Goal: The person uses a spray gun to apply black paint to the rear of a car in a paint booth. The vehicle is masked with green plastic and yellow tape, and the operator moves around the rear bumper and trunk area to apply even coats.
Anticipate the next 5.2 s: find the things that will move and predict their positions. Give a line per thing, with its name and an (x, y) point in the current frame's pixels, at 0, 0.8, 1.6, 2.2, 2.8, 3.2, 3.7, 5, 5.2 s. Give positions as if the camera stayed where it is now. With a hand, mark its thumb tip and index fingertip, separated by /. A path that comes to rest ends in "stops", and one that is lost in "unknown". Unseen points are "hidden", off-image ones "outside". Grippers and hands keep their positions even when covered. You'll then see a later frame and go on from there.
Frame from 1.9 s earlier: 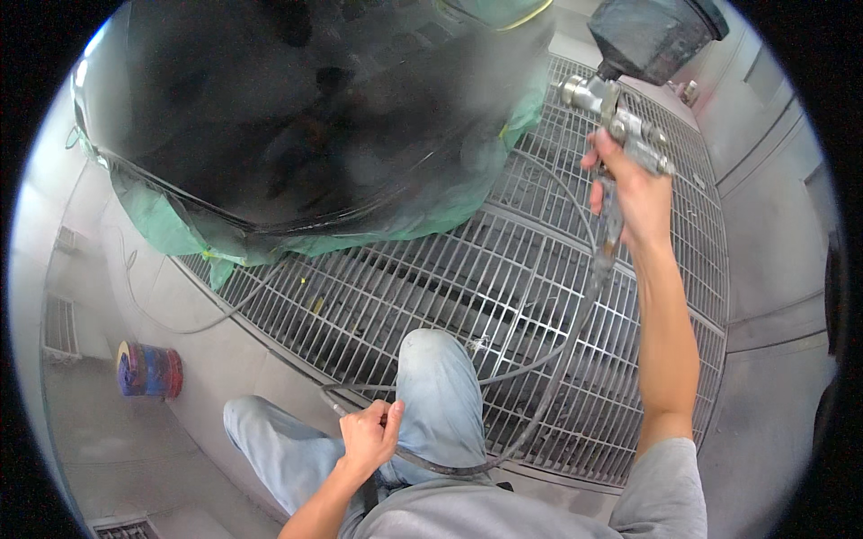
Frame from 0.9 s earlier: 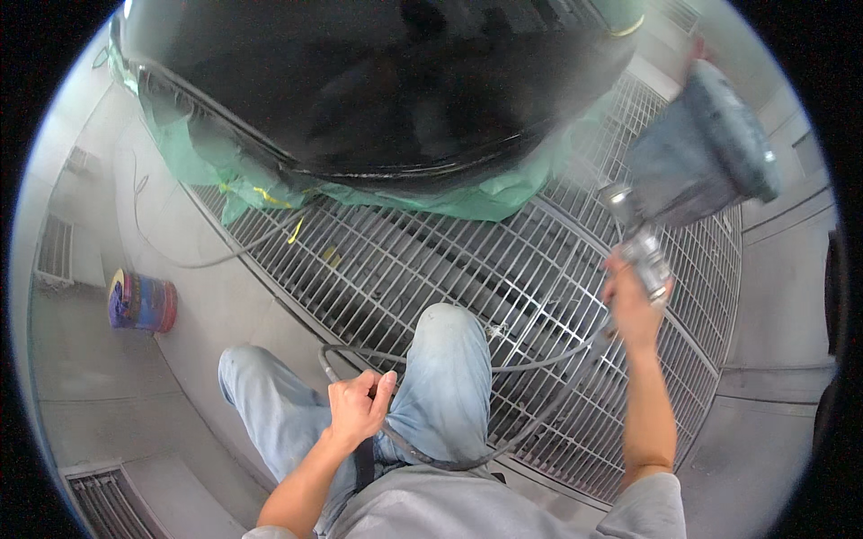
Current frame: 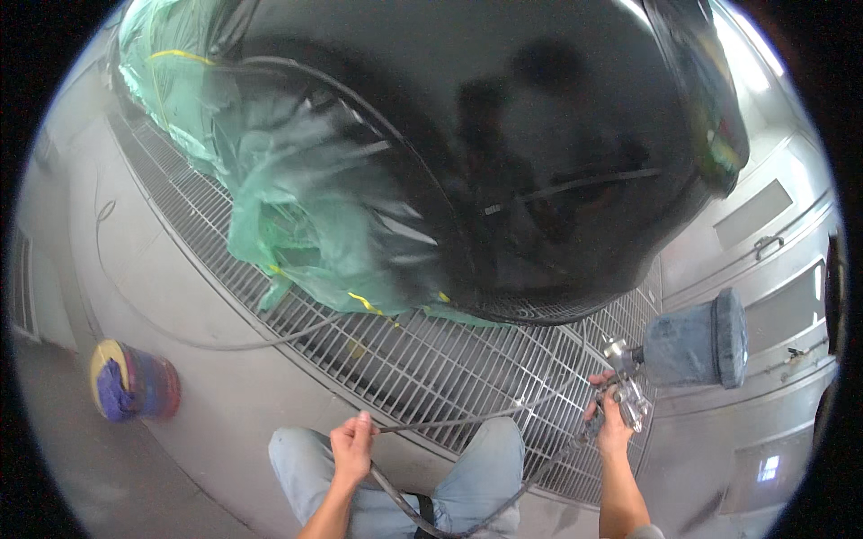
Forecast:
spray gun with gray paint cup: (639, 367) (516, 277) (493, 390) (501, 364) (221, 160) (141, 81) (180, 66) outside outside
gray air hose: (465, 531) (168, 501) (213, 406) (219, 424) (225, 435) (222, 426) (234, 429) (251, 458) (254, 458)
left hand: (363, 416)/(374, 437) (91, 260)/(98, 291) (189, 219)/(190, 243) (192, 234)/(194, 258) (185, 253)/(192, 273) (182, 258)/(190, 279) (185, 258)/(192, 280) (195, 264)/(202, 286) (193, 265)/(200, 286)
right hand: (607, 393)/(607, 375) (440, 305)/(440, 289) (476, 380)/(464, 378) (461, 349)/(463, 352) (220, 189)/(254, 204) (141, 99)/(163, 102) (172, 100)/(205, 108) (385, 73)/(404, 135) outside/(291, 17)

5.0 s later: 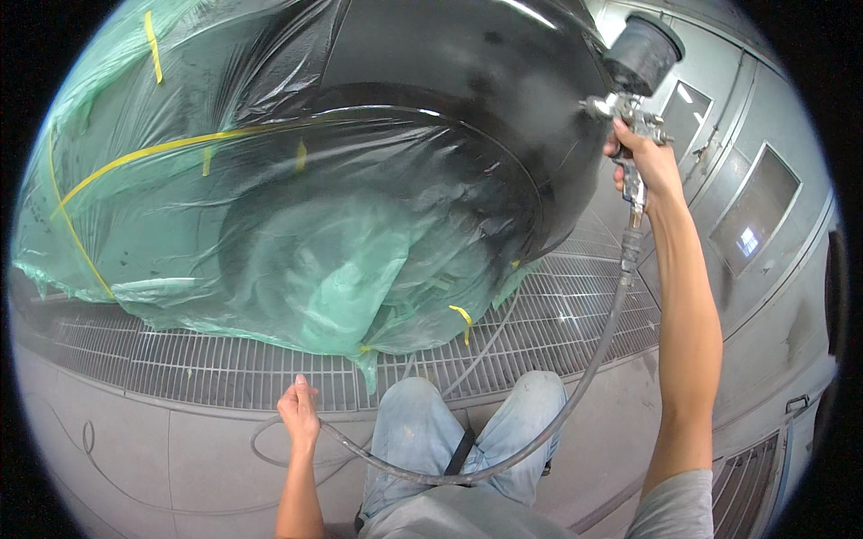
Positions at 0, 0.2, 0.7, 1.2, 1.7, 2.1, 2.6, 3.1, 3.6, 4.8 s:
spray gun with gray paint cup: (628, 108) (598, 61) outside (574, 30) (645, 108) (665, 152) (659, 117) (588, 20) outside (667, 105)
gray air hose: (512, 461) (517, 454) (516, 423) (522, 429) (535, 442) (554, 436) (566, 413) (559, 401) (532, 369) (564, 382)
left hand: (298, 378)/(314, 397) (296, 381)/(312, 399) (291, 392)/(309, 410) (302, 383)/(316, 403) (330, 370)/(339, 393) (348, 366)/(357, 390) (335, 383)/(344, 404) (311, 396)/(326, 415) (298, 403)/(315, 420) (364, 358)/(371, 381)
right hand: (614, 122)/(612, 137) (586, 74)/(586, 96) outside/(441, 3) (549, 31)/(551, 54) (629, 109)/(625, 128) (654, 156)/(651, 170) (647, 130)/(647, 139) (572, 27)/(576, 46) outside (656, 104)/(653, 115)

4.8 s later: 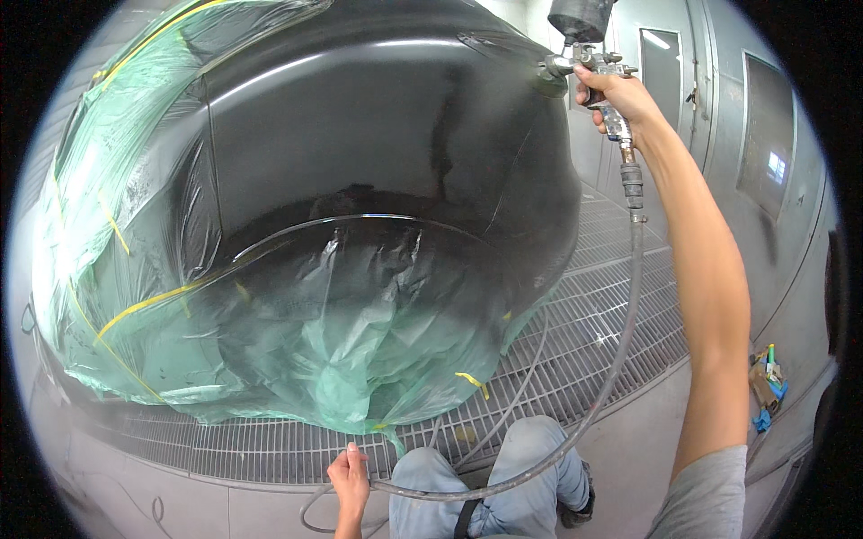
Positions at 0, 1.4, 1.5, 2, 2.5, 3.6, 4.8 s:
spray gun with gray paint cup: (588, 62) outside outside (212, 31) outside outside outside
gray air hose: (573, 438) (551, 412) (542, 411) (494, 410) (528, 408) (676, 400) (639, 396)
left hand: (351, 445)/(365, 462) (319, 474)/(337, 488) (313, 478)/(331, 490) (298, 488)/(317, 501) (311, 476)/(330, 491) (314, 460)/(329, 496) (235, 525)/outside
right hand: (574, 69)/(579, 86) outside/(384, 11) (328, 4)/(340, 14) (199, 50)/(215, 54) outside/(362, 5) outside/(569, 4) (242, 2)/(255, 7)

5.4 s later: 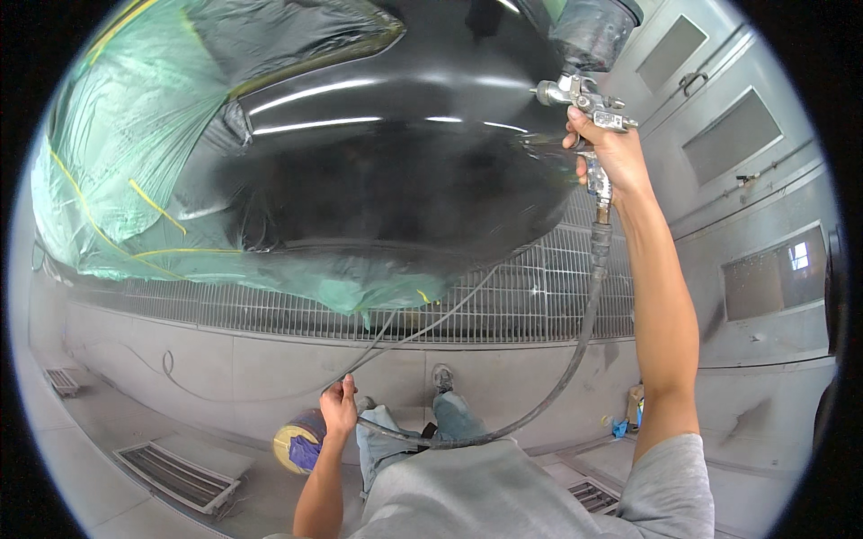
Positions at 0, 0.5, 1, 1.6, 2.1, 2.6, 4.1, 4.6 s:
spray gun with gray paint cup: (584, 94) (663, 128) (662, 111) (469, 29) (264, 39) (439, 11) outside outside
gray air hose: (533, 415) (570, 396) (568, 376) (500, 383) (467, 370) (500, 371) (503, 346) (516, 341)
left hand: (348, 377)/(352, 395) (388, 361)/(389, 380) (368, 359)/(375, 377) (297, 353)/(308, 370) (295, 363)/(306, 379) (307, 342)/(316, 360) (314, 347)/(326, 363) (318, 330)/(329, 351)
right hand: (569, 110)/(571, 124) (652, 139)/(649, 149) (648, 125)/(648, 133) (451, 55)/(460, 62) (247, 70)/(266, 69) (423, 33)/(432, 40) outside outside

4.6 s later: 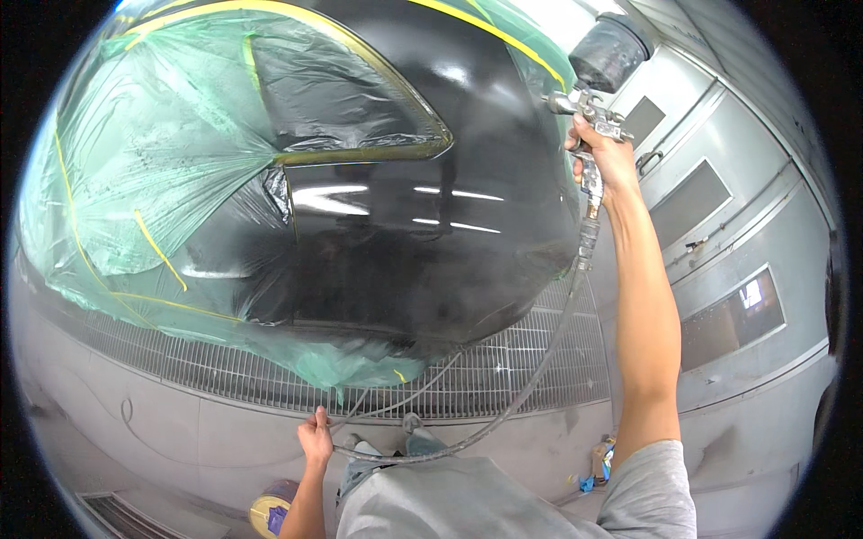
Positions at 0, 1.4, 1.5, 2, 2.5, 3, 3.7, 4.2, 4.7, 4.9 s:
spray gun with gray paint cup: (591, 108) outside outside outside (580, 30) (624, 89) (660, 190) (477, 98) (461, 85) (374, 71)
gray air hose: (506, 414) (481, 378) (478, 374) (480, 376) (497, 381) (509, 396) (541, 435) (532, 447) (550, 449) (531, 438)
left hand: (319, 407)/(328, 427) (301, 392)/(313, 410) (302, 391)/(314, 410) (305, 391)/(318, 410) (317, 387)/(326, 405) (329, 390)/(334, 410) (319, 409)/(328, 425) (332, 426)/(343, 443) (332, 431)/(346, 446) (324, 435)/(338, 450)
right hand: (575, 116)/(574, 129) outside outside outside (559, 30)/(558, 46) (606, 89)/(604, 105) (642, 208)/(640, 214) (475, 124)/(478, 137) (456, 109)/(475, 122) (369, 99)/(383, 103)

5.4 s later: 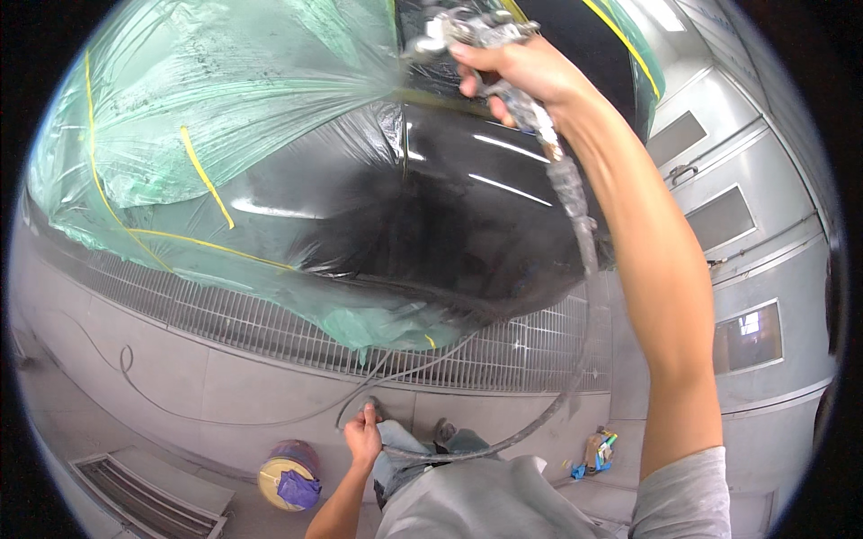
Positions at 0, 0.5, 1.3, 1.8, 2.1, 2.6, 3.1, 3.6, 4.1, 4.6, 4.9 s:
spray gun with gray paint cup: (472, 32) (726, 268) (662, 337) (624, 349) (596, 356) (588, 352) (663, 323) (718, 316) (683, 351) (672, 343) (666, 348)
gray air hose: (542, 420) (558, 446) (509, 428) (509, 451) (504, 457) (515, 442) (540, 413) (613, 398) (598, 460) (608, 414) (612, 401)
left hand: (369, 406)/(377, 423) (358, 403)/(363, 419) (384, 455)/(386, 469) (444, 490)/(448, 506) (464, 495)/(464, 513) (478, 499)/(469, 512) (507, 468)/(489, 480) (581, 416)/(568, 417) (692, 382)/(693, 380) (678, 371)/(682, 363) (672, 370)/(674, 363)
right hand: (457, 52)/(469, 69) (705, 287)/(700, 287) (649, 338)/(644, 332) (613, 351)/(607, 349) (588, 360)/(579, 361) (583, 359)/(574, 359) (655, 328)/(648, 325) (707, 331)/(699, 326) (666, 366)/(664, 364) (651, 362)/(651, 360) (648, 365)/(648, 364)

